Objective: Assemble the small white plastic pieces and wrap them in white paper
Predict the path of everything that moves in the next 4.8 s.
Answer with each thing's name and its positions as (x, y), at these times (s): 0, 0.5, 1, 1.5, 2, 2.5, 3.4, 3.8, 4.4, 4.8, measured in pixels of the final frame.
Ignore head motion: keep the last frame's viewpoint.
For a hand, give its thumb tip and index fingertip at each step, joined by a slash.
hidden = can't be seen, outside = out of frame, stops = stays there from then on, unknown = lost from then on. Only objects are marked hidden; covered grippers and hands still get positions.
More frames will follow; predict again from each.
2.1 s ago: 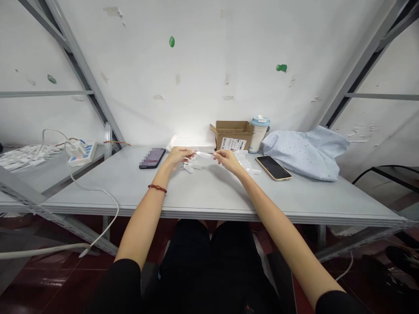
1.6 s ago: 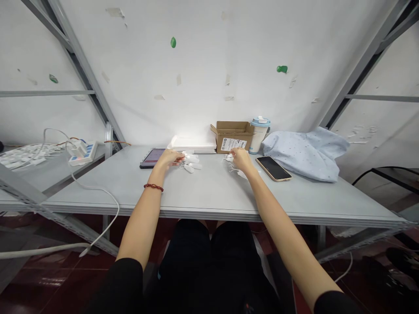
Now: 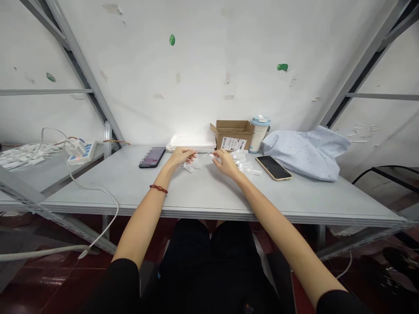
small white plastic piece: (212, 157) (211, 159) (210, 159) (209, 160) (209, 160) (209, 161) (207, 161) (206, 159) (207, 160) (199, 153)
left hand: (197, 150)/(197, 155) (205, 158)/(201, 164) (205, 158)/(202, 161) (205, 158)/(202, 162) (205, 158)/(202, 161) (207, 161)/(202, 163) (207, 161)/(204, 165) (205, 155)/(203, 160) (208, 159)/(203, 163) (199, 153)/(196, 156)
right hand: (213, 159)/(211, 156) (212, 161)/(210, 158) (211, 161)/(210, 158) (210, 162)/(208, 159) (210, 163)/(209, 160) (210, 164)/(209, 161) (209, 165)/(206, 160) (207, 164)/(205, 159) (208, 165)/(206, 158) (214, 158)/(216, 152)

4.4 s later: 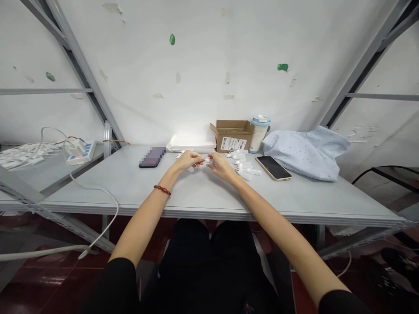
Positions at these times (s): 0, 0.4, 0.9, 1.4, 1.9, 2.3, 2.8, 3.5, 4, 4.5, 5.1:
small white plastic piece: (207, 160) (199, 153) (188, 154) hidden hidden hidden hidden hidden hidden hidden hidden
small white plastic piece: hidden hidden hidden hidden (229, 156) (221, 151) (208, 158) (207, 159) (207, 160) stops
left hand: (207, 159)/(203, 163) (199, 153)/(196, 156) (186, 150)/(184, 152) (188, 159)/(185, 160) (188, 160)/(183, 161) (187, 151)/(187, 154) (201, 157)/(200, 157) (204, 158)/(201, 161) (204, 157)/(201, 160) (204, 159)/(201, 161) (205, 161)/(203, 163)
right hand: (208, 165)/(206, 158) (214, 158)/(216, 152) (229, 161)/(226, 155) (231, 163)/(228, 156) (231, 160)/(227, 158) (223, 153)/(219, 152) (209, 157)/(208, 162) (209, 158)/(210, 165) (208, 159)/(208, 165) (208, 159)/(210, 167) (208, 161)/(211, 168)

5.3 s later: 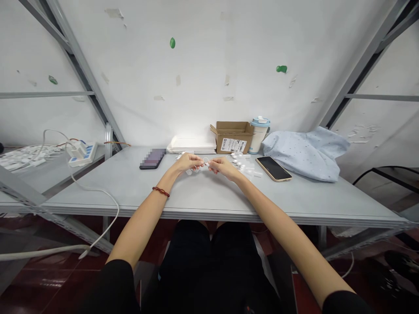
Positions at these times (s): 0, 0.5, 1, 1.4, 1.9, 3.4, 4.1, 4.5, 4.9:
small white plastic piece: (206, 164) (207, 161) (207, 163) (200, 152) (185, 155) hidden hidden hidden hidden
left hand: (205, 164)/(203, 165) (204, 159)/(203, 162) (205, 164)/(202, 166) (196, 152)/(194, 155) (183, 153)/(182, 154) (180, 153)/(182, 152) (205, 157)/(203, 158) stops
right hand: (208, 163)/(210, 169) (208, 160)/(211, 167) (208, 163)/(210, 170) (215, 150)/(215, 158) (231, 155)/(226, 156) (237, 175)/(241, 173) (210, 165)/(212, 167) stops

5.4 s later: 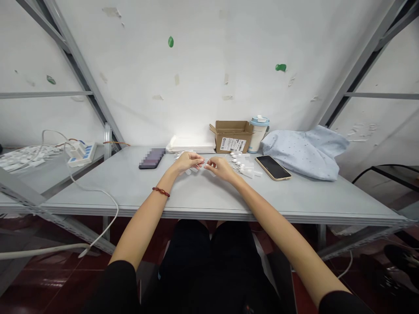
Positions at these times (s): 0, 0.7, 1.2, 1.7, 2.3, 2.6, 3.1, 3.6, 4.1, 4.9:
small white plastic piece: (208, 167) (207, 167) (207, 165) (206, 165) (206, 163) (202, 156) (184, 154) hidden hidden hidden
left hand: (206, 161)/(204, 162) (207, 162)/(204, 164) (208, 164)/(205, 165) (209, 164)/(206, 165) (208, 164)/(207, 163) (199, 151)/(196, 152) (181, 151)/(180, 150) (180, 156)/(182, 156) (180, 157)/(182, 158) (177, 153)/(178, 150)
right hand: (205, 167)/(208, 169) (205, 166)/(208, 169) (206, 165)/(210, 168) (206, 164)/(208, 168) (205, 164)/(208, 167) (208, 159)/(210, 162) (228, 156)/(225, 156) (246, 158)/(238, 156) (243, 162)/(237, 160) (233, 157)/(230, 155)

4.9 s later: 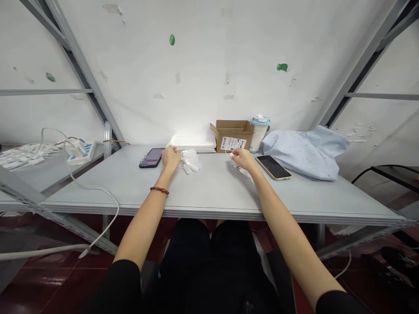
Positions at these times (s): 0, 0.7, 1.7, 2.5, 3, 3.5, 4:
small white plastic piece: (232, 155) (211, 164) (210, 164) (207, 164) stops
left hand: (178, 152)/(179, 149) (204, 156)/(202, 160) (207, 161)/(204, 165) (206, 163)/(204, 166) (206, 160)/(204, 163) stops
right hand: (233, 157)/(230, 155) (209, 167)/(210, 165) (209, 164)/(209, 166) (209, 164)/(208, 166) (208, 162)/(207, 164) stops

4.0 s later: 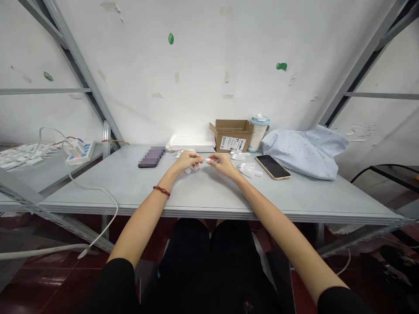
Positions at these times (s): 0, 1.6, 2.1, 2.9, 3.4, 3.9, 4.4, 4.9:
small white plastic piece: hidden hidden (232, 155) (225, 157) (216, 157) stops
right hand: (208, 161)/(206, 161) (237, 162)/(231, 160) (237, 162)/(232, 160) (227, 160)/(222, 157) (216, 156)/(214, 156) stops

